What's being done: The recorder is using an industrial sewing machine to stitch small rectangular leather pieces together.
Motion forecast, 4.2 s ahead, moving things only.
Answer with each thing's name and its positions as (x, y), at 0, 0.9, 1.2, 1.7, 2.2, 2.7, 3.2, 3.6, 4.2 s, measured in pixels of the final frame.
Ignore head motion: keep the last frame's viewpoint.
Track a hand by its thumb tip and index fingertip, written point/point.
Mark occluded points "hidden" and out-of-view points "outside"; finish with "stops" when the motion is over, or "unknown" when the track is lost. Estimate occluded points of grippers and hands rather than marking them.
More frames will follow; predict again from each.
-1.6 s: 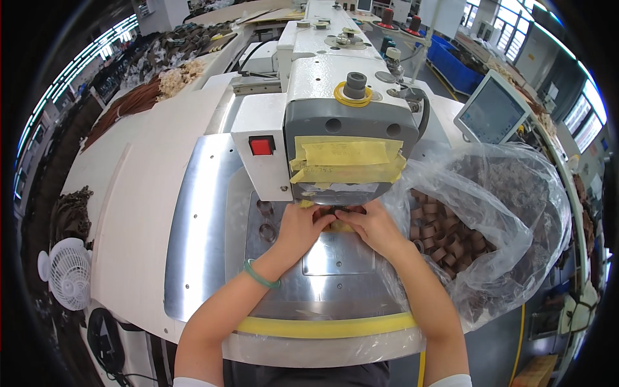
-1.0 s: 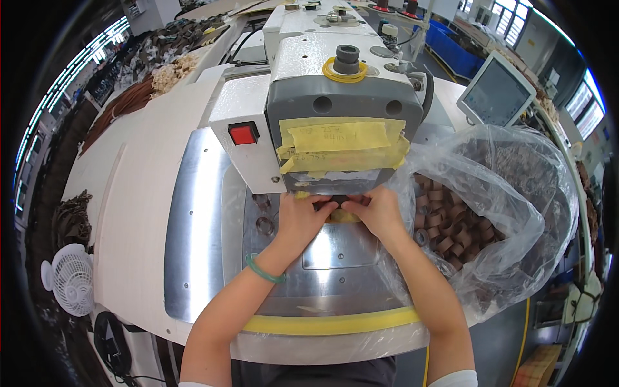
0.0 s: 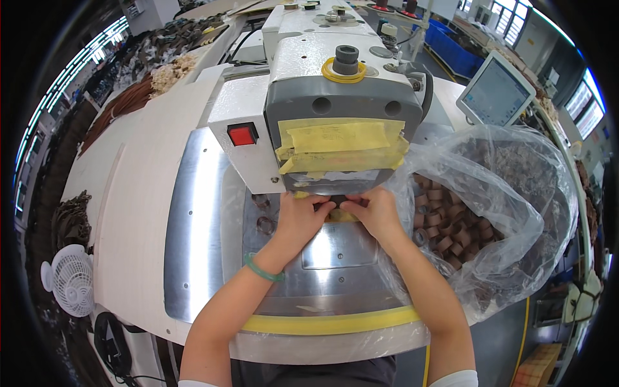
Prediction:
brown leather loop: (338, 200) (335, 199) (335, 199) (339, 201) (343, 221) (335, 202) stops
left hand: (330, 204)/(324, 195) (330, 204)/(325, 198) (330, 204)/(326, 198) (334, 206)/(325, 197) (332, 221)/(338, 216) (332, 209)/(325, 202) stops
right hand: (346, 207)/(351, 200) (343, 207)/(349, 200) (344, 207)/(349, 199) (346, 209)/(349, 199) (342, 235)/(349, 222) (344, 211)/(343, 201) (349, 205)/(352, 198) stops

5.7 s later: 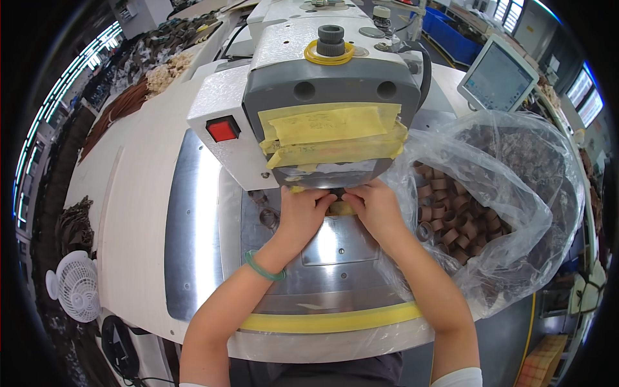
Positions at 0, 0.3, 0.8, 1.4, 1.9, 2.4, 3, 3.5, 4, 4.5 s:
brown leather loop: (338, 193) (339, 193) (326, 228) (326, 220) (288, 202) (263, 207) stops
brown leather loop: hidden hidden hidden hidden hidden (348, 205) (330, 225) (338, 215) (335, 202) (334, 194)
left hand: (330, 197)/(326, 193) (331, 198)/(326, 192) (318, 237)/(323, 218) (316, 222)/(316, 209) (269, 211)/(277, 194) (326, 236)/(324, 215) (329, 238)/(329, 213) (330, 234)/(329, 217) (322, 204)/(323, 193) (332, 199)/(326, 190)
right hand: (345, 197)/(347, 190) (348, 198)/(350, 189) (336, 243)/(344, 236) (334, 233)/(340, 227) (393, 190)/(395, 182) (366, 227)/(360, 206) (337, 230)/(342, 217) (347, 223)/(349, 215) (347, 208)/(344, 202) (346, 202)/(342, 195)

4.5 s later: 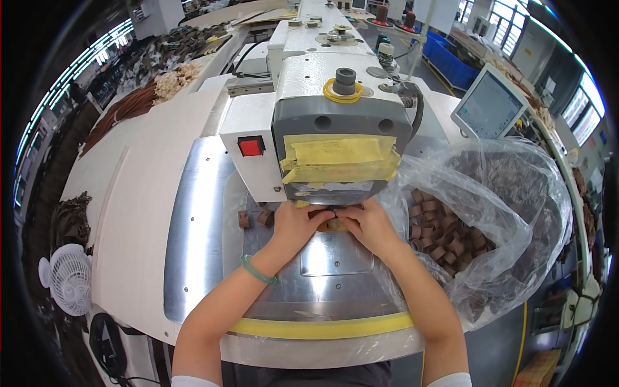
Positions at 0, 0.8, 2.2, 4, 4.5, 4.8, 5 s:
brown leather loop: (332, 211) (335, 210) (335, 210) (329, 225) (334, 211) stops
left hand: (330, 215)/(324, 208) (330, 215)/(327, 214) (329, 213)/(324, 211) (325, 229)/(326, 220) (329, 216)/(324, 207) stops
right hand: (343, 219)/(339, 212) (344, 215)/(347, 208) (343, 215)/(345, 207) (339, 242)/(341, 230) (345, 216)/(346, 210) stops

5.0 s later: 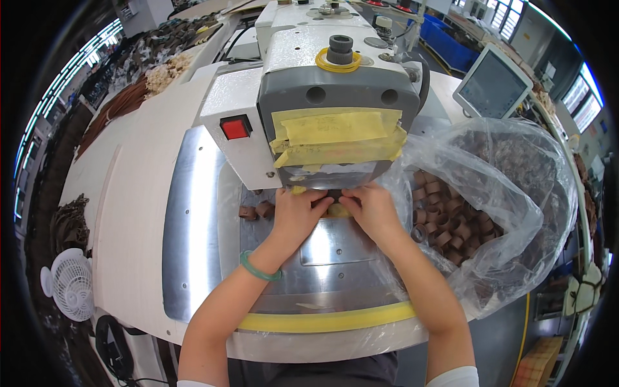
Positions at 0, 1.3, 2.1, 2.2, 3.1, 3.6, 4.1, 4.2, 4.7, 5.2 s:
brown leather loop: (335, 194) (335, 196) (335, 195) (335, 196) (326, 224) (274, 203) (267, 206) (265, 207) (258, 210) (258, 210)
brown leather loop: hidden hidden hidden hidden hidden hidden (419, 174) (399, 178) (332, 219) (336, 230)
left hand: (328, 200)/(323, 192) (329, 202)/(325, 198) (329, 202)/(326, 198) (329, 202)/(325, 197) (313, 225)/(322, 213) (262, 211)/(277, 191) (293, 217)/(304, 208) (309, 227)/(315, 213) (326, 235)/(323, 207) (332, 241)/(339, 219)
right hand: (345, 200)/(347, 194) (345, 199)/(346, 191) (345, 199)/(346, 192) (345, 199)/(346, 191) (329, 238)/(338, 232) (395, 191)/(396, 187) (420, 181)/(421, 164) (401, 187)/(398, 173) (347, 217)/(342, 207) (341, 221)/(338, 217)

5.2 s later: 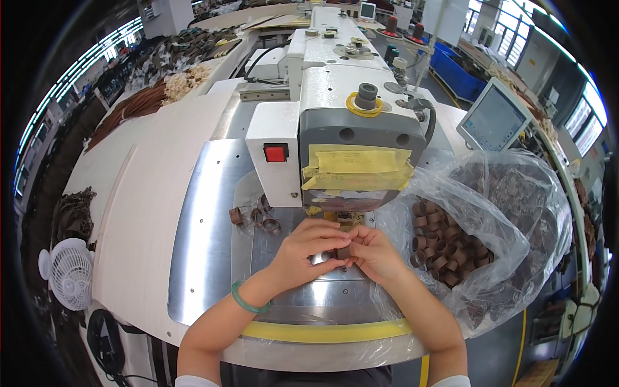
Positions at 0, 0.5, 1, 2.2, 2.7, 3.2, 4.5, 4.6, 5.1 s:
brown leather loop: (343, 251) (336, 249) (330, 253) (341, 218) (341, 218) (340, 217) (340, 218) (341, 217) (345, 243)
left hand: (339, 260)/(347, 240) (338, 261)/(343, 236) (330, 256)/(332, 246) (340, 224)/(331, 215) (337, 224)/(331, 219) (336, 223)/(330, 219) (335, 222)/(330, 219) (337, 222)/(330, 218) (326, 252)/(335, 246)
right hand: (348, 242)/(345, 239) (349, 245)/(349, 236) (337, 261)/(338, 257) (350, 227)/(349, 218) (350, 225)/(355, 219) (348, 223)/(352, 217) (348, 223)/(351, 214) (350, 223)/(353, 214) (343, 254)/(346, 241)

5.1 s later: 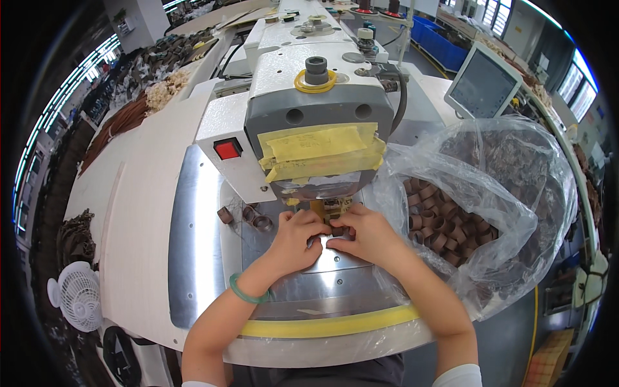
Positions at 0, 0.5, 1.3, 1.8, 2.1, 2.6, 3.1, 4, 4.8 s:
brown leather loop: (337, 230) (326, 222) (330, 205) (331, 204) (331, 204) (327, 204) (330, 204) (325, 230) (259, 216)
left hand: (318, 241)/(327, 234) (317, 219)/(315, 211) (325, 210)/(318, 202) (327, 210)/(321, 204) (327, 209)/(321, 204) (322, 209)/(315, 203) (323, 209)/(317, 204) (314, 230)/(319, 220) (262, 218)/(267, 203)
right hand: (335, 242)/(337, 227) (339, 235)/(337, 227) (340, 208)/(343, 203) (341, 208)/(343, 201) (340, 208)/(342, 201) (337, 208)/(339, 201) (340, 209)/(342, 201) (330, 245)/(336, 237) (392, 197)/(393, 191)

